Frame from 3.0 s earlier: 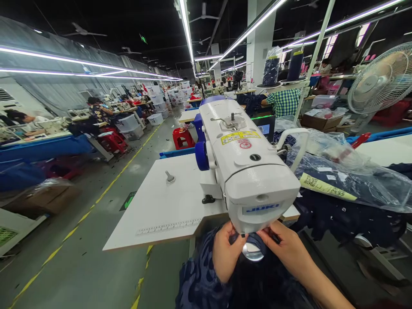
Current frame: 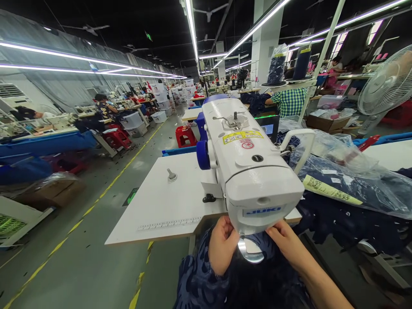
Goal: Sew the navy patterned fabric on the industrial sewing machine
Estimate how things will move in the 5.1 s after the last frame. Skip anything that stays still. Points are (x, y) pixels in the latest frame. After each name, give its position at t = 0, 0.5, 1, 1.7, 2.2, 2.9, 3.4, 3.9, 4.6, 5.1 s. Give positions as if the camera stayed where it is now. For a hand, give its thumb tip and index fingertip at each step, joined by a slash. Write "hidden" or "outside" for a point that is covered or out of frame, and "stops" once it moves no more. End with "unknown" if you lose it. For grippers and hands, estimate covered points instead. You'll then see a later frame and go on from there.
navy patterned fabric garment: (241, 282) (240, 281) (240, 279) (233, 287) (237, 289) (242, 302) (234, 300) (242, 293) (242, 294) (250, 306)
left hand: (242, 227)/(239, 224) (242, 226)/(239, 227) (242, 227)/(236, 230) (233, 227)/(228, 234) (241, 239)/(234, 243) (239, 239)/(237, 248) unknown
right hand: (266, 225)/(265, 226) (265, 224)/(263, 226) (263, 223)/(258, 220) (261, 226)/(256, 224) (269, 232)/(269, 233) (299, 269)/(296, 263) outside (238, 296)/(224, 270) outside/(239, 282) (263, 287)/(254, 277)

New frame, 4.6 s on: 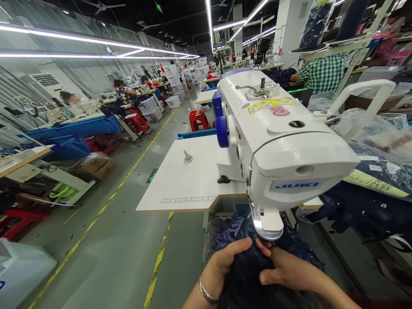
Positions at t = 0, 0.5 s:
navy patterned fabric garment: (254, 262) (262, 272)
left hand: (248, 240)/(261, 252) (270, 268)/(277, 285)
right hand: (259, 275)/(251, 252) (276, 260)/(266, 250)

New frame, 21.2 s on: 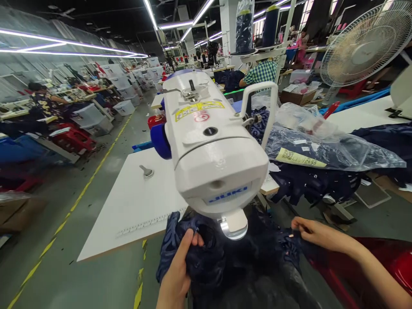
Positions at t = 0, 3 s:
navy patterned fabric garment: (222, 253) (232, 252)
right hand: (302, 234)/(296, 233) (244, 201)/(244, 204)

